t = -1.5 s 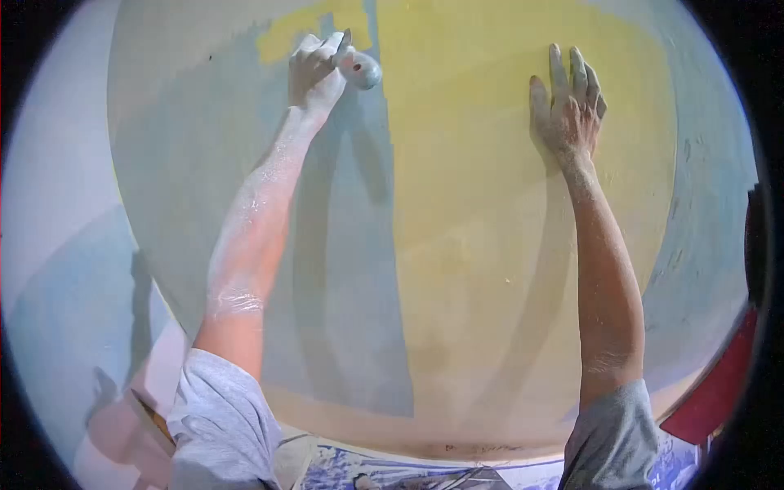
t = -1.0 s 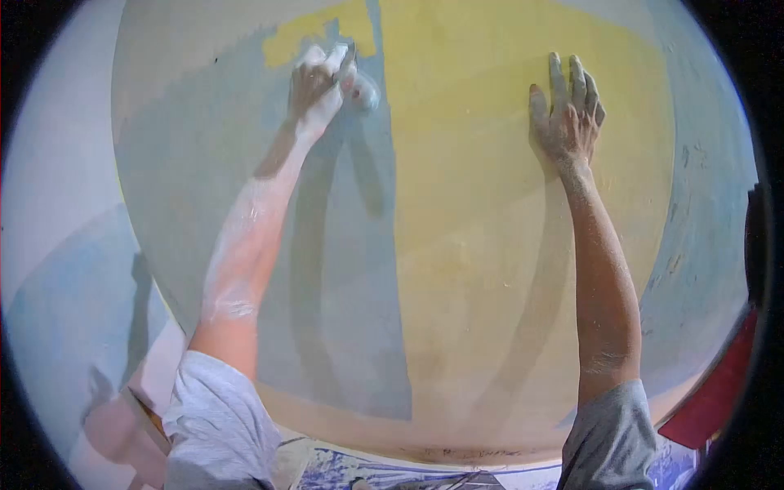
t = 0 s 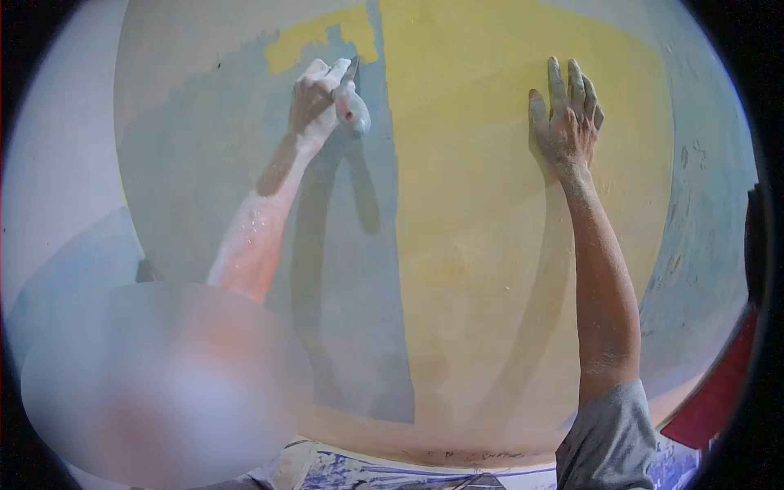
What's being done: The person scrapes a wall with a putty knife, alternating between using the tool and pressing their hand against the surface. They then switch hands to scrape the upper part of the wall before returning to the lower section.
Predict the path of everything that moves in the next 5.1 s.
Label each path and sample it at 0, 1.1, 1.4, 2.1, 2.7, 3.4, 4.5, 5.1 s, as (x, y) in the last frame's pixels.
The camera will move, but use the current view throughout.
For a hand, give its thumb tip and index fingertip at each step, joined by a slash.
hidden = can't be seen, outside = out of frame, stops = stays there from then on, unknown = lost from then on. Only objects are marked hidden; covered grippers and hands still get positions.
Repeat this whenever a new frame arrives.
putty knife with pale blue handle: (350, 98) (435, 199) (468, 153) (474, 114) (457, 114) (464, 79) (481, 96) (475, 78)
left hand: (341, 79)/(349, 65) (392, 162)/(393, 154) (367, 113)/(363, 100) (249, 187)/(231, 164) unknown
right hand: (539, 94)/(556, 60) (414, 178)/(388, 114) (449, 141)/(449, 127) (455, 102)/(450, 88) (447, 103)/(438, 88) (453, 81)/(445, 62) (471, 94)/(464, 78) (464, 73)/(456, 57)

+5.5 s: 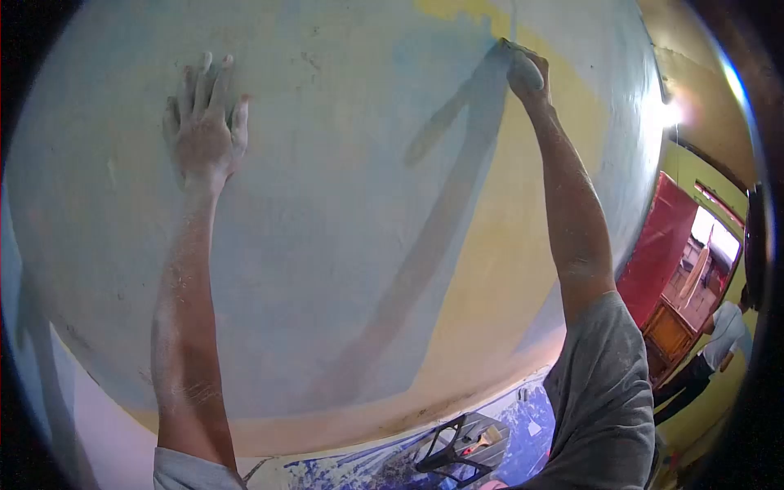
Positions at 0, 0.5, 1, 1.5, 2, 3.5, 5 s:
putty knife with pale blue handle: (519, 65) (521, 69) (524, 71) (532, 54) (529, 72) (544, 51) (554, 14)
right hand: (505, 64)/(505, 49) (509, 56)/(508, 50) (510, 65)/(509, 52) (521, 51)/(519, 55) (515, 62)/(514, 50) (533, 54)/(529, 45) (540, 18)/(541, 9)

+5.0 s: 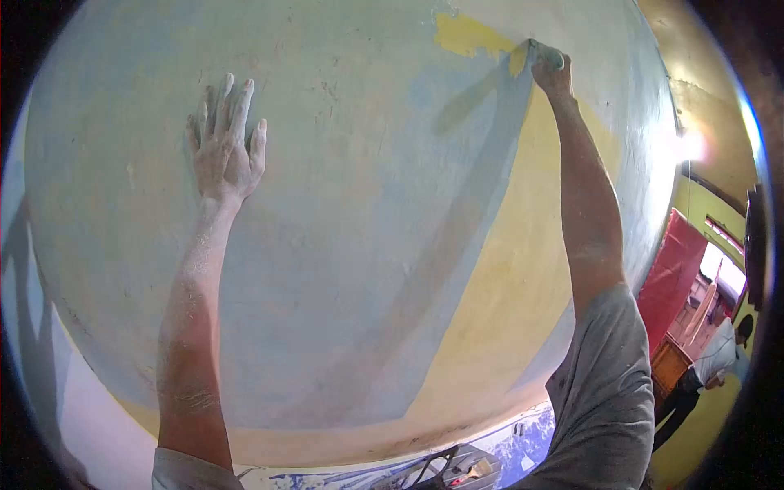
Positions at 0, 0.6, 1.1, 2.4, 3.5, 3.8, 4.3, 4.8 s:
putty knife with pale blue handle: (545, 54) (544, 35) (562, 90) (529, 69) (524, 95) (529, 94) (531, 73) (530, 61)
left hand: (256, 121)/(250, 81) (248, 123)/(242, 83) (245, 122)/(238, 83) (283, 143)/(262, 104) (279, 146)/(262, 109) stops
right hand: (532, 59)/(534, 50) (529, 32)/(531, 29) (538, 79)/(539, 75) (517, 72)/(517, 68) (517, 85)/(512, 74) (518, 84)/(512, 70) (515, 71)/(513, 68) (515, 61)/(514, 52)

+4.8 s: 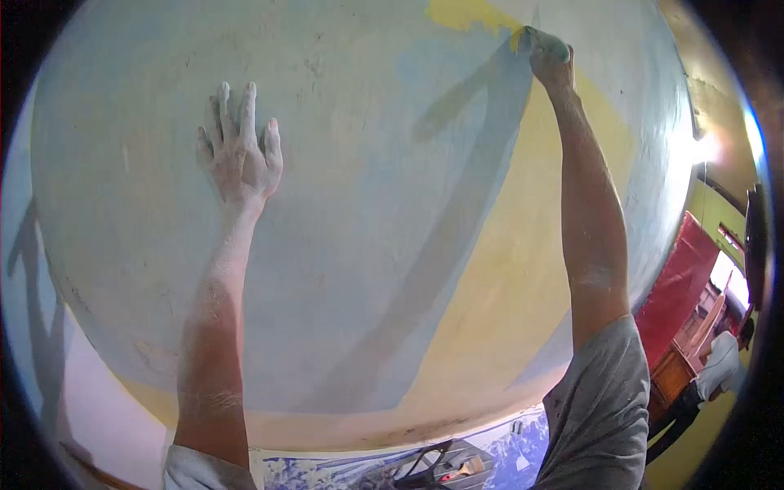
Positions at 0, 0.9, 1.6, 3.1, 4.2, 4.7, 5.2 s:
putty knife with pale blue handle: (546, 43) (547, 28) (556, 16) (567, 14) (548, 70) (550, 35) (552, 4)
right hand: (530, 42)/(529, 33) (526, 30)/(523, 27) (531, 14)/(538, 18) (548, 12)/(557, 18) (530, 58)/(519, 46) (520, 25)/(522, 20) (530, 3)/outside

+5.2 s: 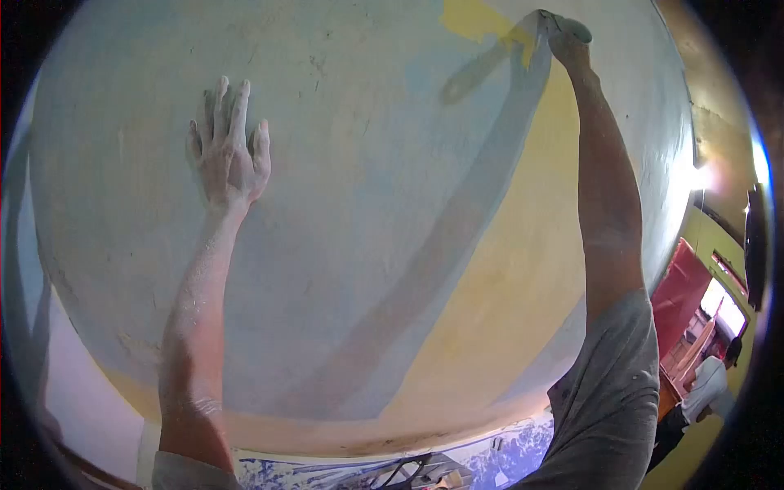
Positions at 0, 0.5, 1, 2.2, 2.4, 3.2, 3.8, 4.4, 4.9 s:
putty knife with pale blue handle: (565, 24) (570, 34) (572, 26) (561, 46) (551, 109) (541, 106) (541, 95) (555, 78) (560, 46)
right hand: (543, 22)/(542, 17) (547, 23)/(546, 20) (553, 26)/(551, 22) (541, 42)/(539, 42) (536, 93)/(527, 78) (531, 84)/(526, 69) (526, 78)/(522, 66) (536, 68)/(533, 55) (546, 53)/(546, 50)

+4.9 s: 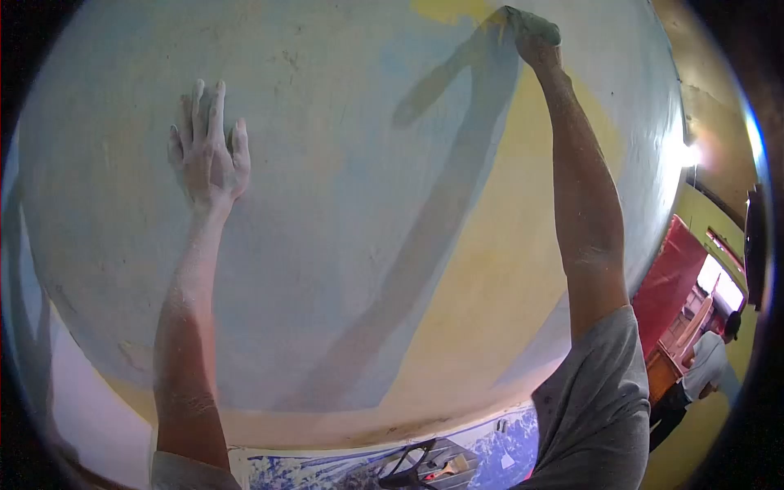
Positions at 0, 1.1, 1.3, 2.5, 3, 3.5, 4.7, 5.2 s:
putty knife with pale blue handle: (533, 24) (543, 20) (549, 12) (546, 15) (527, 87) (509, 62) (522, 42) (523, 29)
right hand: (519, 32)/(519, 29) (517, 5)/(515, 6) (527, 5)/(526, 5) (516, 0)/outside (509, 60)/(499, 47) (497, 52)/(488, 36) (500, 23)/(493, 12) (505, 15)/(498, 6)

